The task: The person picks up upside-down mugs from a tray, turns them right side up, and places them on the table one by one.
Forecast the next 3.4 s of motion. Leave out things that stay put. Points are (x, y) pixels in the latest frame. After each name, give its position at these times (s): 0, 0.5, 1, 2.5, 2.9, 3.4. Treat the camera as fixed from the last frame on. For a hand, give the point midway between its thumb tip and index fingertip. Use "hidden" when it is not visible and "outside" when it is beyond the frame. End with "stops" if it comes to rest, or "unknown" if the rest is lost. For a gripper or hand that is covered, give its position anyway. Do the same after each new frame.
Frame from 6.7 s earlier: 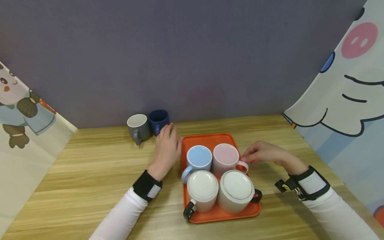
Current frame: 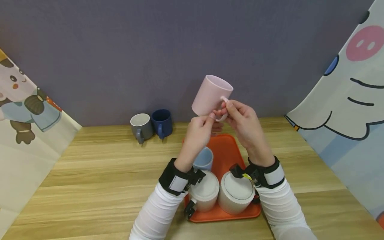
pink mug: (212, 96) (212, 94) (209, 92) (206, 91) (203, 89) (187, 89)
left hand: (220, 116) (216, 115) (210, 113) (198, 105) (193, 104) (182, 102)
right hand: (226, 105) (220, 106) (216, 108) (217, 108) (222, 106) (240, 106)

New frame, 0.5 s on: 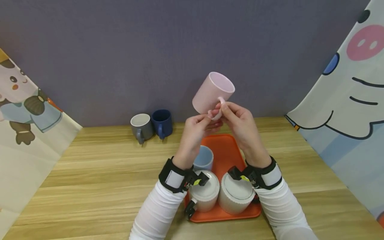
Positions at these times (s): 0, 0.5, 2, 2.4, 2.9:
pink mug: (213, 94) (209, 92) (207, 91) (203, 89) (188, 89)
left hand: (217, 115) (211, 113) (199, 105) (194, 104) (183, 102)
right hand: (220, 106) (217, 108) (218, 108) (222, 106) (241, 106)

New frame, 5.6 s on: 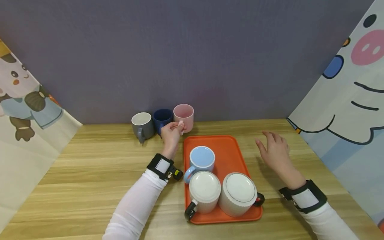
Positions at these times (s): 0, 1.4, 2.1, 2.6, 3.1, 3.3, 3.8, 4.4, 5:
left hand: (184, 124) (184, 126) (185, 127) (185, 127) (178, 125) (179, 128) (187, 141) (189, 154) (192, 169)
right hand: (264, 138) (276, 141) (280, 142) (279, 142) (273, 141) (269, 140) (259, 138) (251, 138) (243, 136)

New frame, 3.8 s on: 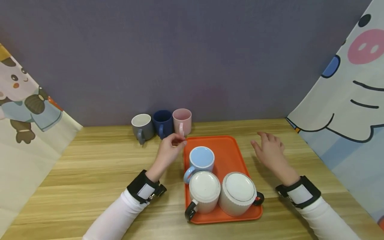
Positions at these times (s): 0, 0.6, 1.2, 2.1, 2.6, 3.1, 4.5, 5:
light blue mug: (202, 161) (202, 161) (202, 161) (202, 160) (202, 161) (202, 160) (200, 136) (198, 122)
left hand: (187, 142) (189, 154) (192, 169) (194, 177) (193, 177) (192, 177) (191, 148) (191, 133)
right hand: (259, 138) (251, 138) (242, 136) (230, 135) (231, 133) (232, 132) (230, 125) (229, 122)

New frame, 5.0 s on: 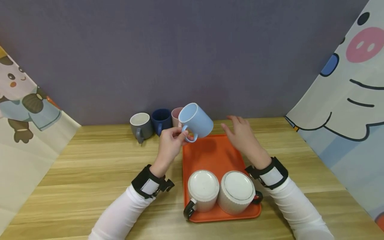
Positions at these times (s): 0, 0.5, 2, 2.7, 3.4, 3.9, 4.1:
light blue mug: (196, 121) (199, 110) (207, 88) (215, 87) stops
left hand: (190, 132) (193, 123) (201, 105) (207, 103) (210, 104) stops
right hand: (227, 121) (226, 120) (214, 114) (215, 109) (218, 110) (219, 108) (220, 107)

